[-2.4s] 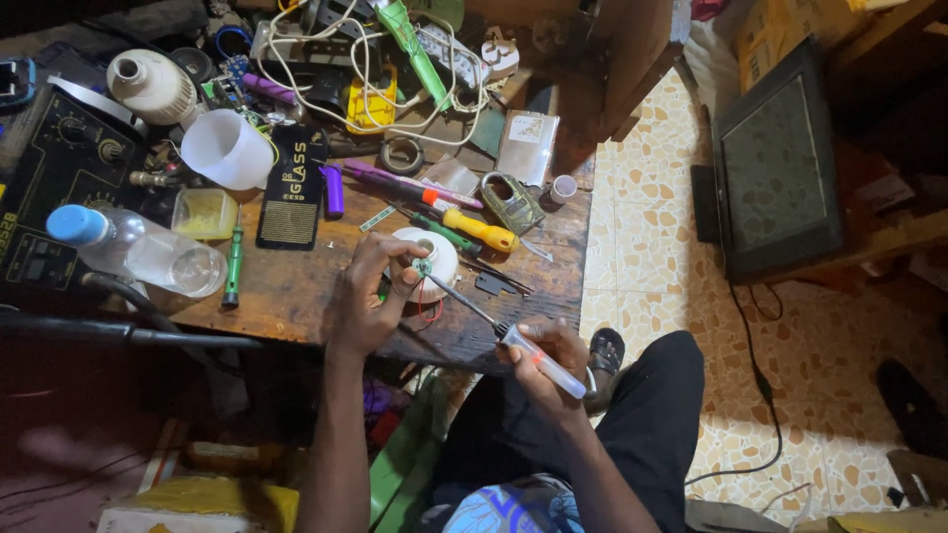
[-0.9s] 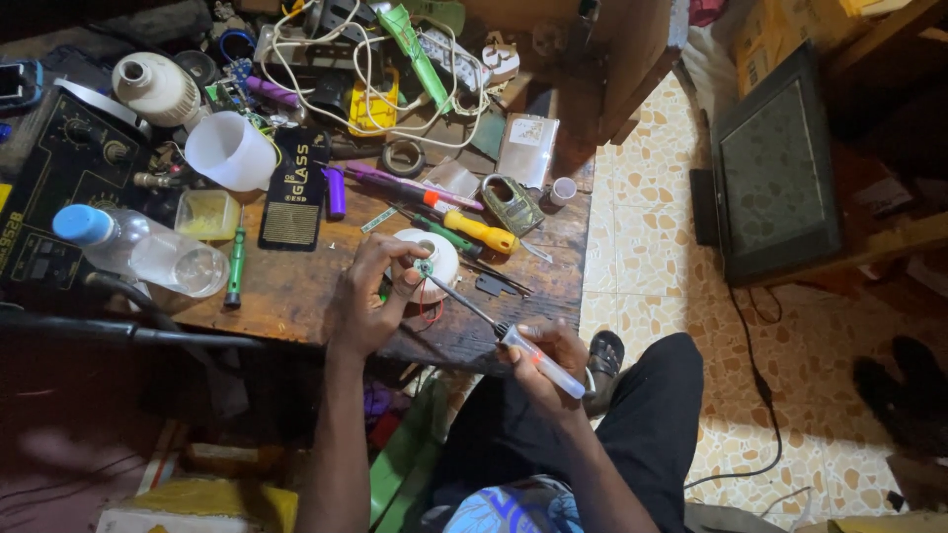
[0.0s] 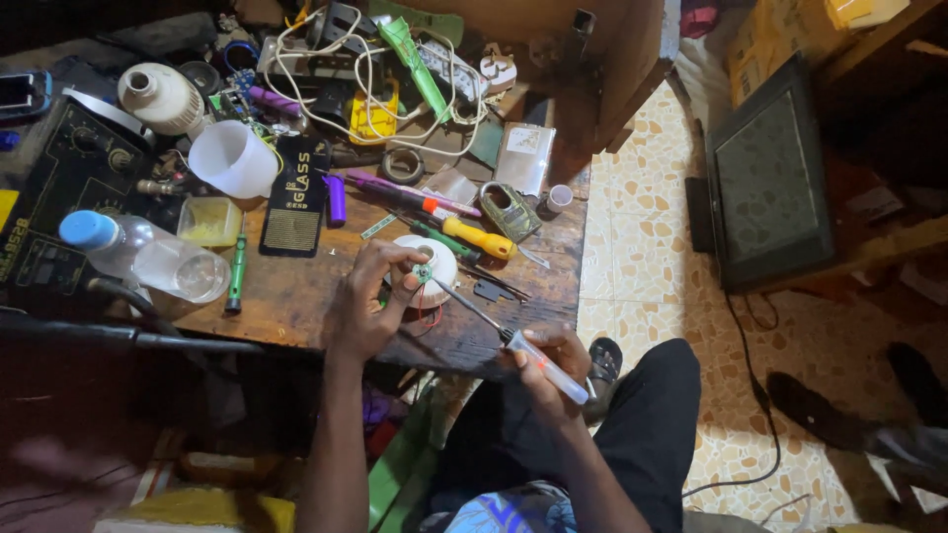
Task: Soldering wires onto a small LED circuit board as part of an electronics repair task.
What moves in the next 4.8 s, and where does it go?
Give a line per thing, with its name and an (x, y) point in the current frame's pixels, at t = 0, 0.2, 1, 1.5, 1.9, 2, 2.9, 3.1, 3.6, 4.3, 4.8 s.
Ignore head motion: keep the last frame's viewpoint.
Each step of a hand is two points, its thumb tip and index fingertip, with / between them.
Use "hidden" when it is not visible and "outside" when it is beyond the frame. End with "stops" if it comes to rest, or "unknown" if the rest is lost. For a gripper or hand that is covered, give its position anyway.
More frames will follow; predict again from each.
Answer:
soldering iron with translucent handle: (524, 346) (550, 332) (623, 57) (589, 40) stops
small round LED circuit board with wires: (422, 272) (421, 274) (423, 278) (419, 276) (423, 280) (425, 279) (427, 276) (429, 275) (431, 268) (447, 262) (441, 264)
small green flashlight body: (384, 295) (383, 296) (378, 300) (376, 302) (376, 302) (377, 303) hidden hidden (394, 311) (434, 350) (425, 332)
left hand: (418, 270)/(428, 258) (414, 270)/(425, 257) (413, 284)/(427, 265) (407, 271)/(428, 256) (405, 271)/(428, 261) (409, 274)/(427, 266) (418, 271)/(424, 264) (423, 275)/(424, 267) (386, 287)/(390, 282) (398, 316)/(405, 341) (406, 304)/(392, 296)
right hand: (519, 357)/(526, 339) (548, 341)/(552, 331) (606, 53)/(630, 58) (498, 181)/(545, 117) (438, 292)/(439, 267) (435, 292)/(439, 268) (433, 307)/(437, 264) (431, 302)/(438, 262) (458, 293)/(464, 264) (468, 297)/(464, 277) (465, 298)/(463, 281)

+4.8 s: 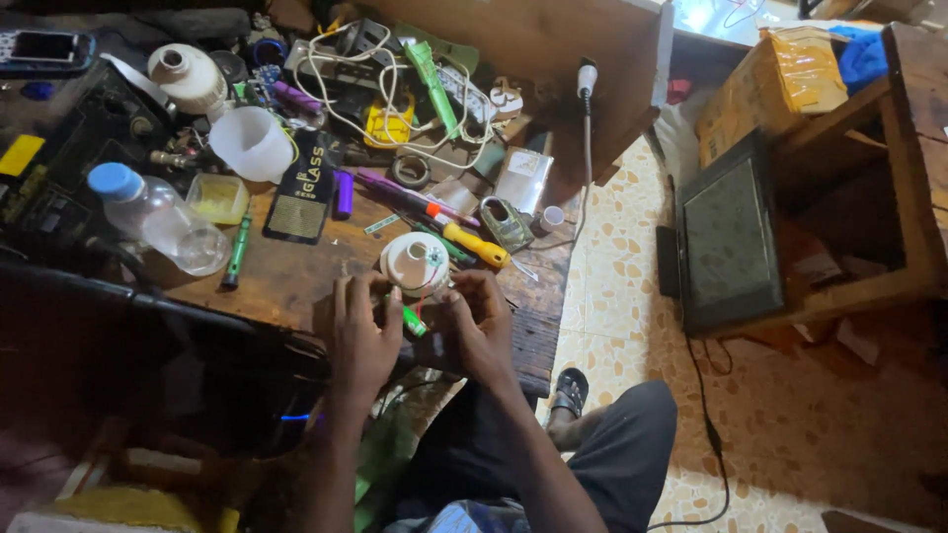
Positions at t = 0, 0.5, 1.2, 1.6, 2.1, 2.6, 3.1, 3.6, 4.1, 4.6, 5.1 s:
soldering iron with translucent handle: (587, 80) (587, 80) (587, 80) (587, 80) (587, 80) (587, 80) (586, 87) (629, 287) (547, 365) stops
small round LED circuit board with wires: (434, 258) (434, 258) (433, 257) (434, 270) (432, 280) (434, 284) (434, 284) (426, 277) stops
left hand: (396, 292)/(384, 282) (386, 274)/(375, 253) (423, 281)/(436, 260) (422, 276)/(439, 263) (436, 294)/(434, 271) (419, 308)/(406, 285) (436, 302)/(421, 271) (418, 286)/(424, 267) stops
right hand: (452, 293)/(452, 277) (454, 291)/(453, 275) (430, 259)/(431, 249) (440, 266)/(439, 254) (492, 266)/(480, 261) (527, 164)/(569, 124) (578, 79)/(586, 78) (626, 311)/(633, 283) (542, 362)/(552, 357) stops

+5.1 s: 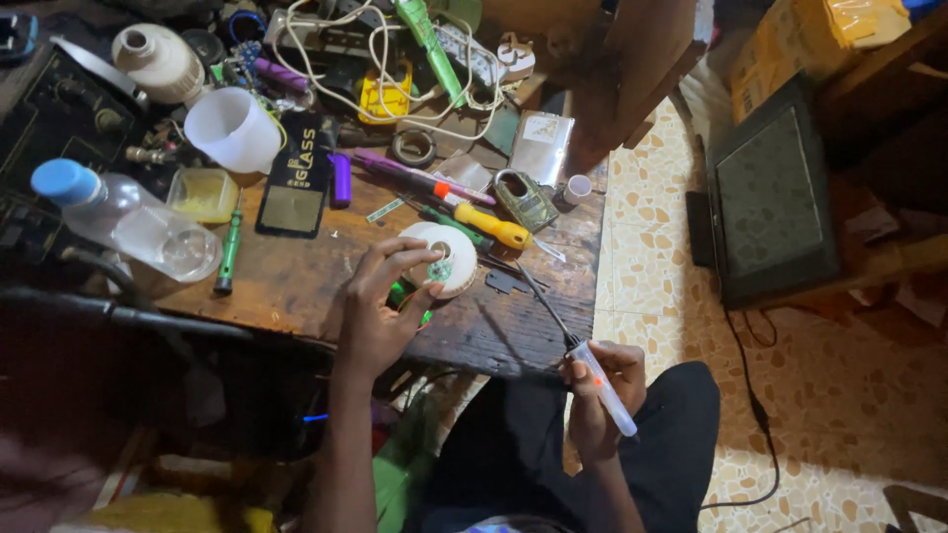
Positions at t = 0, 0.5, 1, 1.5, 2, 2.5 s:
small green flashlight body: (407, 303) (407, 303) (407, 299) (406, 282) stops

